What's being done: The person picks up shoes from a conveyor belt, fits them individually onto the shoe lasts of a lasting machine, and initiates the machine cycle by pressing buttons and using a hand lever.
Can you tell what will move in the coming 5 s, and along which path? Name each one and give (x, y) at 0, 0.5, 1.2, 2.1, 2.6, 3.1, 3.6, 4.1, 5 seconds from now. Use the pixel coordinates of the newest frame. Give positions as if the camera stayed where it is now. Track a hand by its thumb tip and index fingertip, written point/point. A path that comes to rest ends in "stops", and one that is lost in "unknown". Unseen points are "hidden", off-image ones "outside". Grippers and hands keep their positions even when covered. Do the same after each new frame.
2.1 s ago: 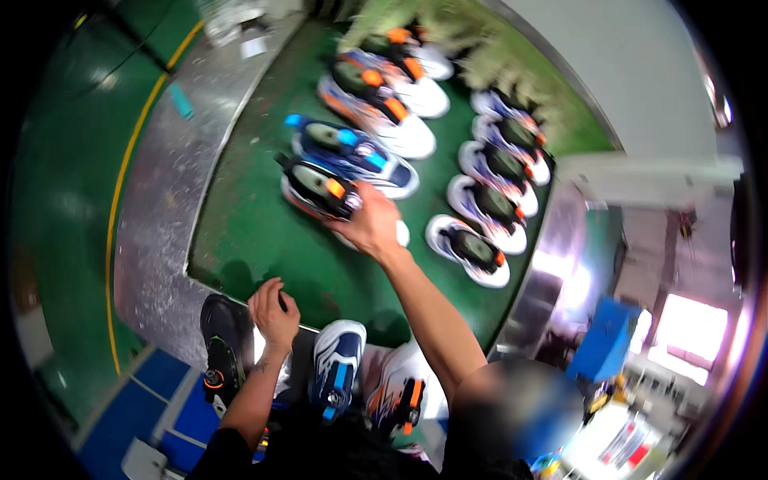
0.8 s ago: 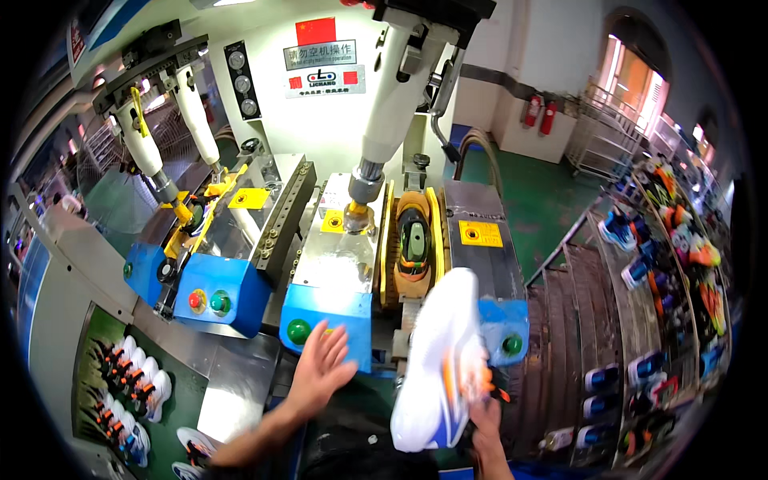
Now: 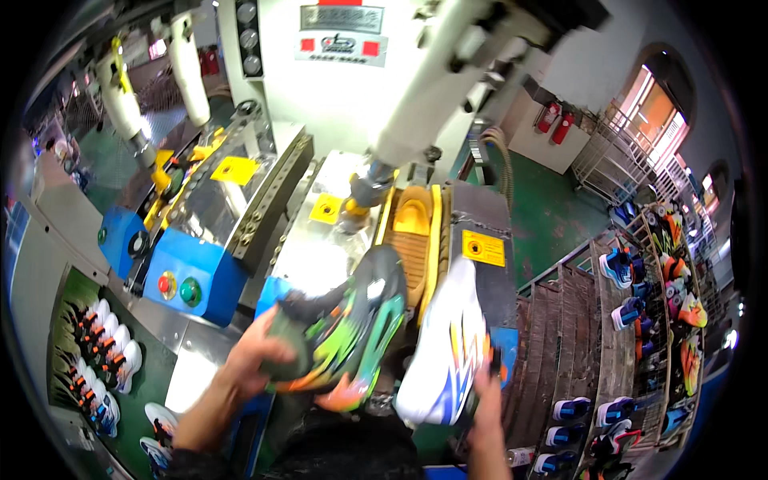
white and orange sneaker: (448, 346) (396, 244) (392, 241) hidden hidden hidden hidden hidden hidden
black and green sneaker: (340, 330) (226, 442) (237, 410) outside outside outside outside hidden hidden
left hand: (292, 357)/(302, 307) (221, 455)/(216, 444) (218, 438)/(218, 430) outside outside unknown
right hand: (469, 364)/(471, 347) (401, 233)/(416, 230) (353, 276)/(371, 249) (238, 446)/(234, 442) outside outside/(133, 477) unknown

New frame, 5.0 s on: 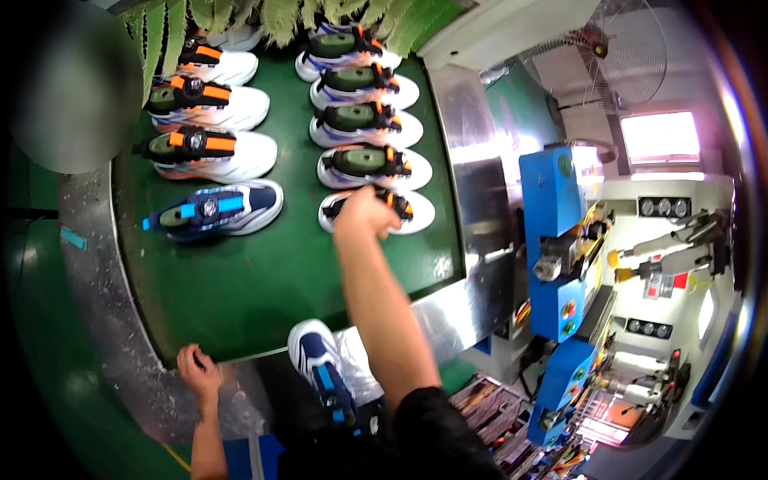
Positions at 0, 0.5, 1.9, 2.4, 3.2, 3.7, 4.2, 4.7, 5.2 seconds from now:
white and orange sneaker: (377, 211) (470, 337) (605, 288) (581, 214) (594, 216) stops
white and orange sneaker: hidden hidden (609, 220) (475, 185) (538, 247) (576, 353) (258, 462) (214, 396) (214, 396)
blue and white sneaker: (216, 209) (216, 209) (216, 209) (216, 209) (216, 209) (216, 209) (216, 209) (216, 225) outside
left hand: (196, 352)/(196, 347) (233, 356)/(200, 310) (598, 199)/(589, 188) (436, 234)/(421, 208) (501, 278)/(484, 252) (527, 375)/(514, 341) (255, 464)/(217, 459) (252, 403)/(226, 390) (235, 407)/(245, 365)
right hand: (367, 188)/(384, 219) (466, 364)/(465, 329) (598, 320)/(589, 315) (586, 208)/(586, 213) (585, 214)/(592, 216) (542, 340)/(558, 324) (496, 357)/(496, 343) (221, 246)/(209, 199) (400, 463)/(365, 465)

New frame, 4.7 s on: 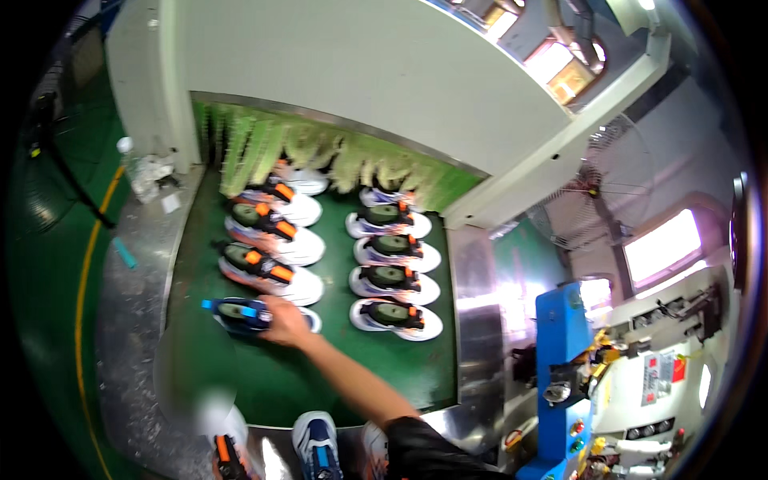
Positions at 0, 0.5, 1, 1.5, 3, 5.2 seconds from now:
white and orange sneaker: hidden hidden outside (572, 470) outside (422, 429)
blue and white sneaker: (262, 317) outside outside outside (563, 467) (578, 473)
metal lever with black grip: hidden hidden outside outside outside (630, 465)
left hand: (247, 461)/(229, 442) (256, 446)/(270, 421) outside (560, 471)/(565, 452) outside/(473, 471) (682, 420)/(688, 410)
right hand: (260, 334)/(259, 295) outside outside outside (561, 464)/(567, 467) (631, 460)/(625, 462)

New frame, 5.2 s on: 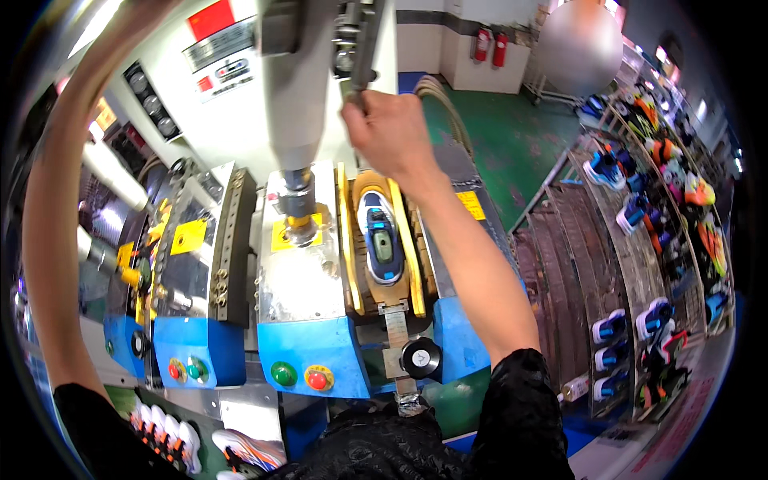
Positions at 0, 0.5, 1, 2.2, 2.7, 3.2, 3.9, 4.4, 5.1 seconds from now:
white and orange sneaker: (250, 450) (250, 450) (250, 450) (250, 450) outside outside hidden hidden hidden
white and orange sneaker: (234, 475) (234, 475) (234, 475) outside outside outside hidden hidden hidden
metal lever with black grip: (358, 106) (369, 103) (363, 74) hidden hidden hidden hidden hidden hidden
right hand: (345, 103)/(358, 116) (357, 93)/(372, 105) (342, 72)/(375, 96) (254, 479)/(247, 445) outside unknown

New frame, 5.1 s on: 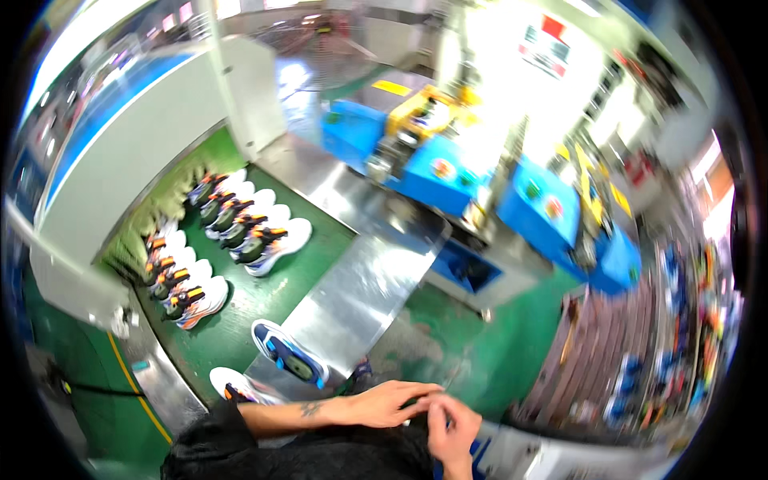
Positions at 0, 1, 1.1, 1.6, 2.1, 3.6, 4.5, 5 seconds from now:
white and orange sneaker: (422, 118) (422, 118) (422, 118) (422, 118) (421, 113) (340, 212) (330, 285) (329, 279)
white and orange sneaker: (274, 245) (242, 309) (213, 304) (401, 239) (451, 148) (437, 95) stops
left hand: (417, 412)/(434, 394) (205, 310)/(236, 300) (183, 302)/(219, 283) (374, 223)/(370, 220) (419, 110)/(411, 98) (325, 214)/(322, 213) (336, 307)/(311, 304) (222, 397)/(208, 401)
right hand: (434, 407)/(431, 401) (251, 280)/(224, 263) (254, 283)/(238, 255) (430, 241)/(420, 231) (470, 171)/(474, 163) (443, 140)/(454, 114) (445, 283)/(439, 249) (213, 296)/(197, 275)

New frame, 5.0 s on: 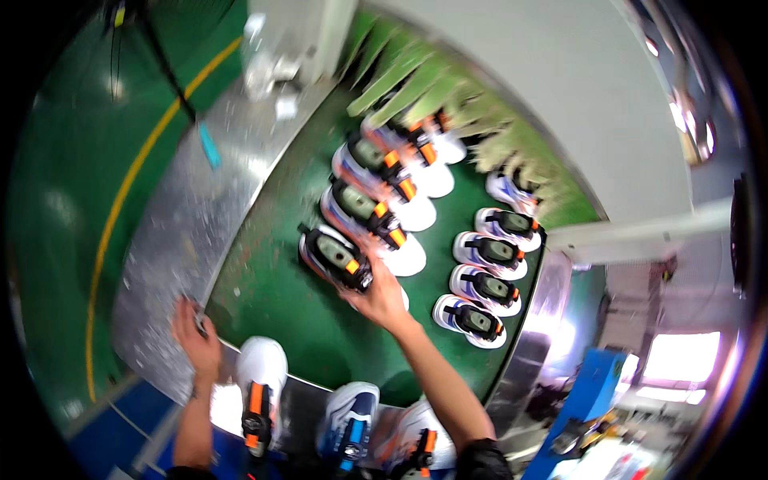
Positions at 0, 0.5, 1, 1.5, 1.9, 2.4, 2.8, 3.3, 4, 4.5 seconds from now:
blue and white sneaker: hidden hidden outside outside outside outside outside outside (447, 435) (455, 440)
white and orange sneaker: (348, 266) (391, 445) outside outside outside outside outside outside outside outside
left hand: (201, 328)/(182, 310) (213, 305)/(217, 285) outside outside outside outside outside outside/(452, 477) (436, 444)/(425, 428) (446, 445)/(441, 430)
right hand: (346, 295)/(367, 253) (392, 470)/(413, 413) outside outside outside outside outside outside outside outside

